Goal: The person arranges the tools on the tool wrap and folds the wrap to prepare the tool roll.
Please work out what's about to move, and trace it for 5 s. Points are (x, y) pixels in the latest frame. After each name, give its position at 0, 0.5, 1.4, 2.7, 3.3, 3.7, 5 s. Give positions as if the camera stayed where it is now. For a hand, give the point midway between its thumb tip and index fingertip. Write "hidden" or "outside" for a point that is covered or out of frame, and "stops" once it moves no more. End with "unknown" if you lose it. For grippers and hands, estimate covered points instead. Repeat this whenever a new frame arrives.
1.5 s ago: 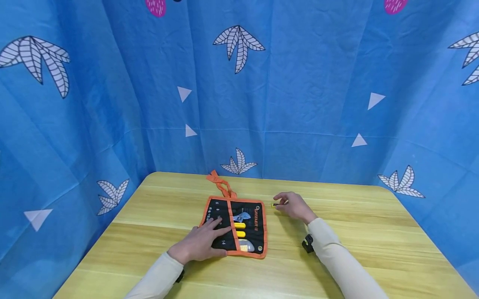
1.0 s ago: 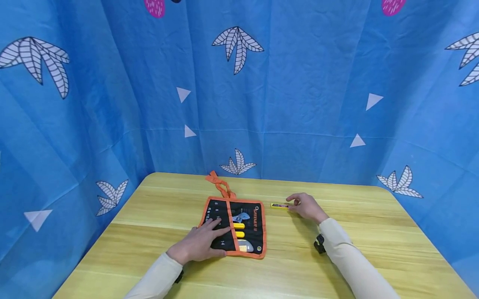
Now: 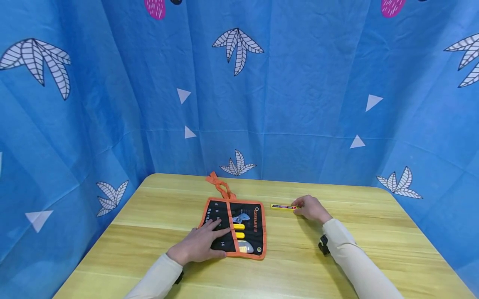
yellow utility knife: (284, 207) (285, 207) (279, 204) (250, 202) (246, 202) (245, 204) (243, 207)
right hand: (294, 208) (293, 208) (286, 204) (260, 201) (255, 201) (254, 202) (252, 208)

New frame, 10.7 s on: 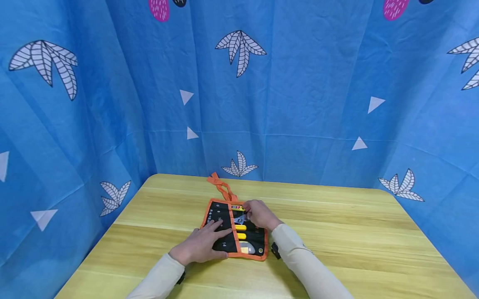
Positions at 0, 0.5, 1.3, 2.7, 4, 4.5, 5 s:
black tool wrap with orange trim: (236, 229) (236, 229) (236, 229) (236, 229) (236, 229) (239, 232) (248, 234)
right hand: (247, 211) (247, 210) (247, 211) (250, 213) (245, 250) (250, 253) (263, 256)

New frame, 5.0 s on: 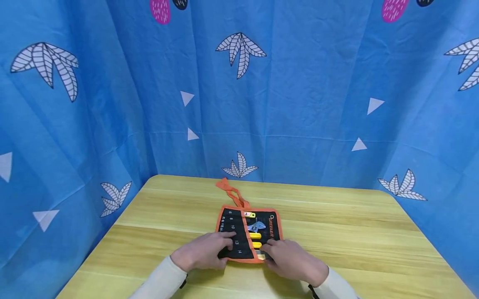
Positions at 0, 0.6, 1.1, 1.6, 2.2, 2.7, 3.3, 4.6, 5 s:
black tool wrap with orange trim: (249, 235) (251, 232) (250, 231) (251, 232) (251, 228) (251, 229) (252, 226) (254, 233) (254, 232)
left hand: (232, 257) (233, 251) (236, 241) (233, 241) (235, 241) (235, 241) (235, 236) (234, 240) (235, 240)
right hand: (264, 257) (269, 251) (268, 241) (270, 243) (267, 244) (267, 243) (270, 237) (272, 246) (273, 245)

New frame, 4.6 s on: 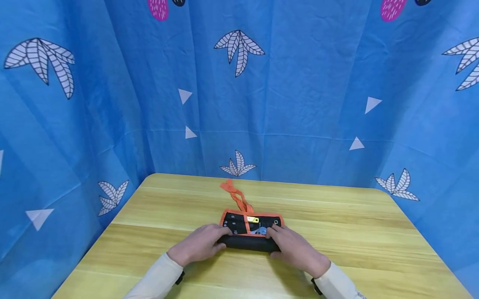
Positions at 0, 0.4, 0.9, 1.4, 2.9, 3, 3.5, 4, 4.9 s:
left hand: (232, 240) (232, 240) (234, 238) (230, 239) (231, 232) (230, 232) (229, 228) (229, 229) (226, 235)
right hand: (270, 247) (270, 245) (271, 242) (278, 240) (272, 228) (272, 228) (274, 232) (274, 237) (275, 238)

